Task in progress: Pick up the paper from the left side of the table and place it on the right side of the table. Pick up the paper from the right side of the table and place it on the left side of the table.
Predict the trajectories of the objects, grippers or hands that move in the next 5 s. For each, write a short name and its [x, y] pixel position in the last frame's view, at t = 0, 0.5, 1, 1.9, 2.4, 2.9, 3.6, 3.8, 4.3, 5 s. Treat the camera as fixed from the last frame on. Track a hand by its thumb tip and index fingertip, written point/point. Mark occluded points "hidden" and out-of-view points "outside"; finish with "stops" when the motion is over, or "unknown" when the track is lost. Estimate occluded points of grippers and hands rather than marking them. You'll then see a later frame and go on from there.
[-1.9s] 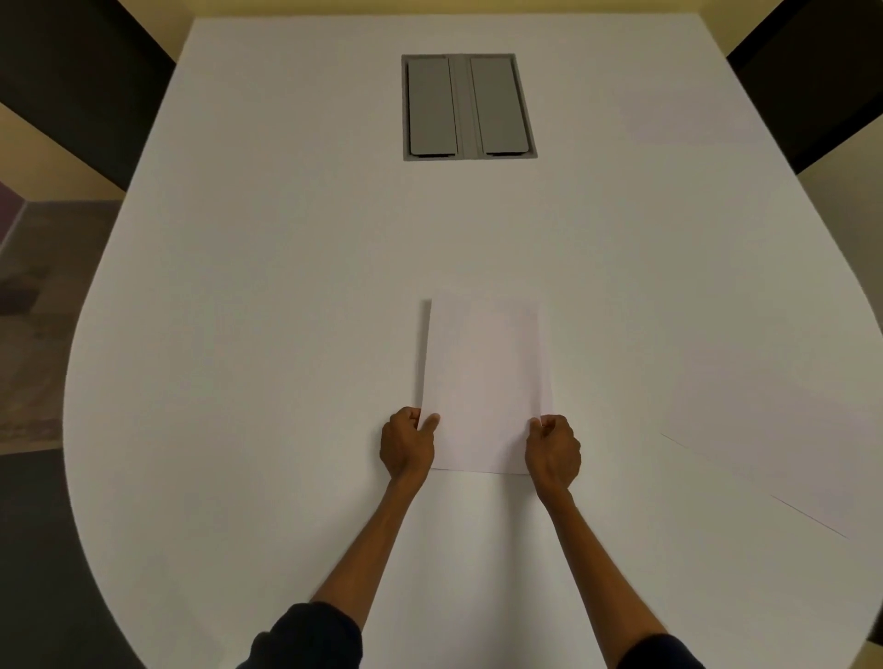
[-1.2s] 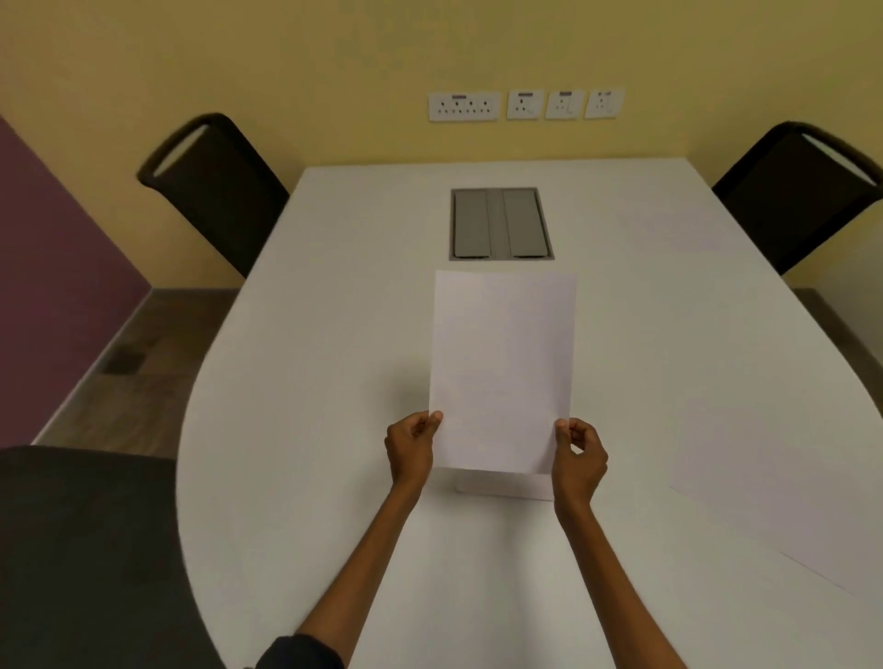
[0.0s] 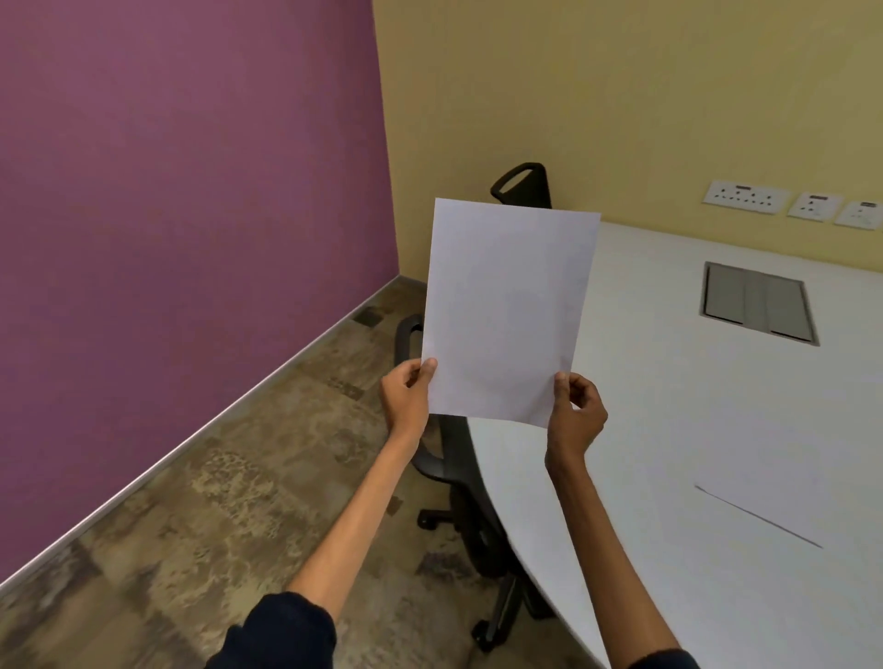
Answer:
white paper sheet: [506, 313] [423, 277] [489, 252] [600, 340] [589, 399] [561, 425] stops
left hand: [433, 361]/[436, 379] [364, 318]/[368, 335] [434, 264]/[433, 278] [549, 315]/[544, 324] [546, 368]/[538, 372] [530, 389]/[523, 390] [537, 391]/[548, 377] [526, 409]/[562, 393] [520, 410]/[559, 395] [564, 376]/[588, 358]
right hand: [563, 375]/[562, 378] [472, 321]/[473, 324] [513, 291]/[514, 296] [585, 372]/[585, 376] [577, 431]/[577, 437] [550, 455]/[549, 463] [557, 439]/[578, 456] [537, 426]/[578, 440] [533, 432]/[576, 445] [577, 413]/[607, 428]

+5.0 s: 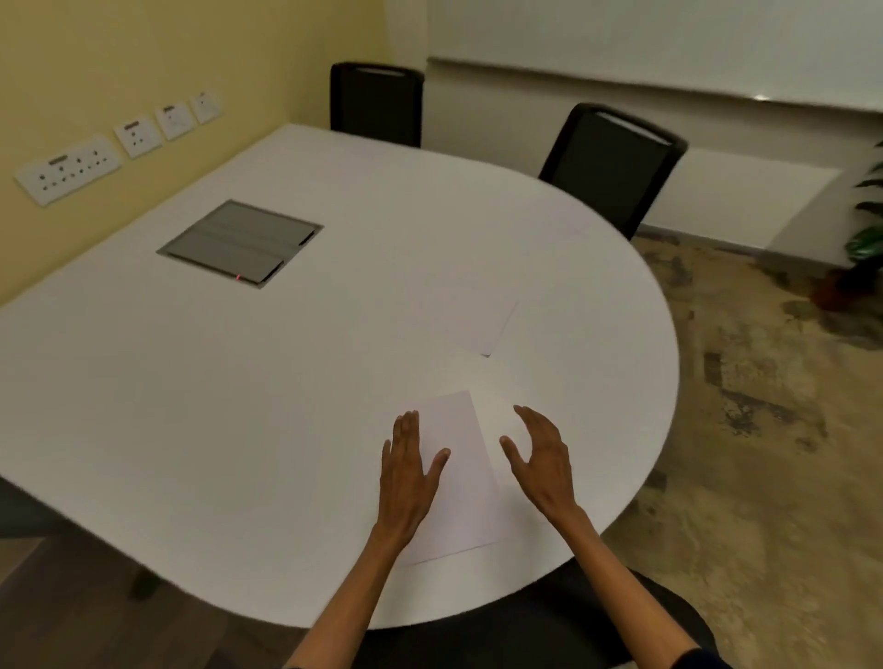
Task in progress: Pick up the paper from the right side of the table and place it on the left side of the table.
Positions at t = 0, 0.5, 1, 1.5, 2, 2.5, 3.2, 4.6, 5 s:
left hand: [443, 448]/[408, 413] [544, 449]/[503, 394] [732, 404]/[681, 358] [728, 312]/[685, 288] [614, 239]/[586, 230] [529, 258]/[504, 260] [483, 333]/[463, 345] [473, 327]/[459, 343] [475, 318]/[467, 322]
right hand: [505, 439]/[520, 409] [634, 445]/[669, 411] [788, 414]/[813, 378] [785, 332]/[789, 310] [672, 241]/[668, 229] [568, 233]/[558, 227] [503, 285]/[497, 280] [497, 296]/[498, 300] [496, 293]/[490, 292]

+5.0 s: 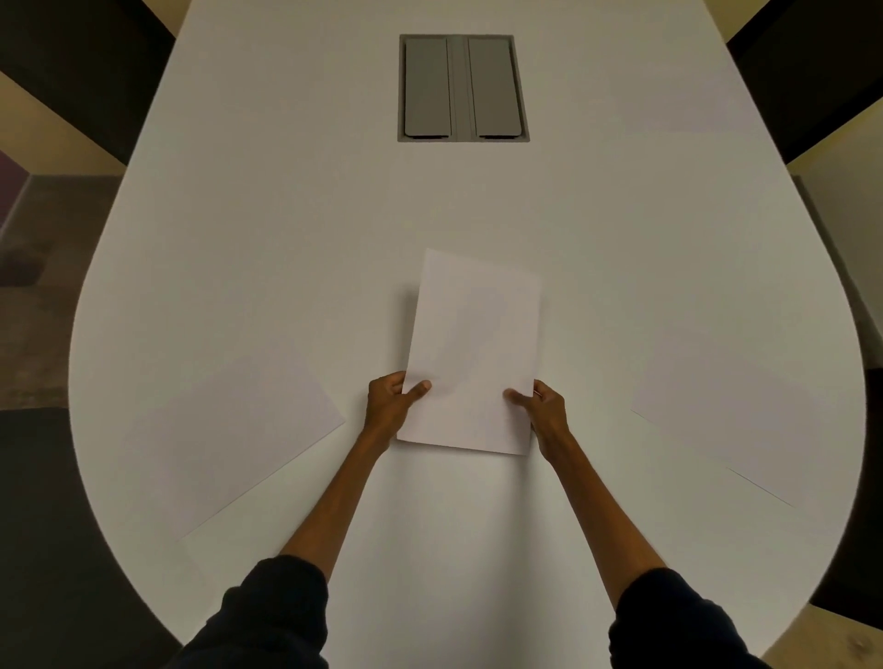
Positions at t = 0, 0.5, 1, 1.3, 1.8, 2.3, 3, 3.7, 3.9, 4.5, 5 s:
white paper sheet: [472, 355] [445, 360] [228, 502] outside outside outside outside outside outside outside outside
left hand: [429, 386]/[426, 378] [391, 423]/[387, 414] outside outside outside outside outside outside outside outside outside
right hand: [507, 398]/[512, 388] [495, 404]/[499, 394] [340, 541]/[345, 531] outside outside outside outside outside outside outside outside

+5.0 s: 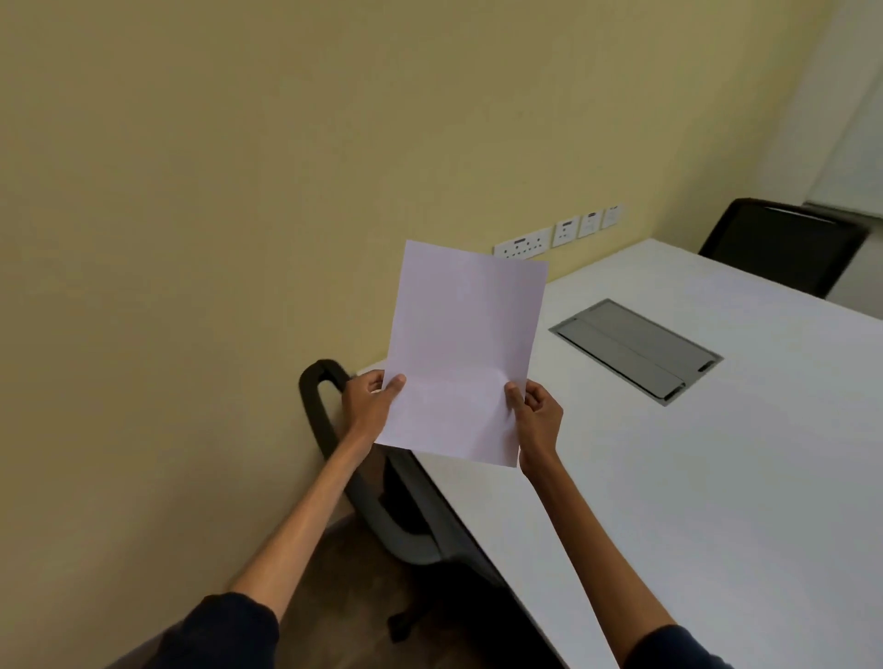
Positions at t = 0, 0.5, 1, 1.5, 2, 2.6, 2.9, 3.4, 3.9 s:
white paper sheet: [459, 355] [521, 337] [540, 381] [533, 406] [535, 420] stops
left hand: [401, 380]/[398, 391] [473, 335]/[454, 341] [499, 373]/[486, 375] [498, 395]/[485, 395] [502, 407]/[488, 404] [502, 412]/[492, 410] [505, 412]/[497, 394] [504, 438]/[521, 403] [506, 439]/[521, 403]
right hand: [508, 386]/[510, 386] [547, 372]/[550, 372] [561, 409]/[562, 414] [552, 433]/[554, 436] [555, 448]/[556, 450] [552, 451]/[566, 456] [550, 447]/[579, 451] [528, 449]/[566, 440] [529, 449]/[568, 440]

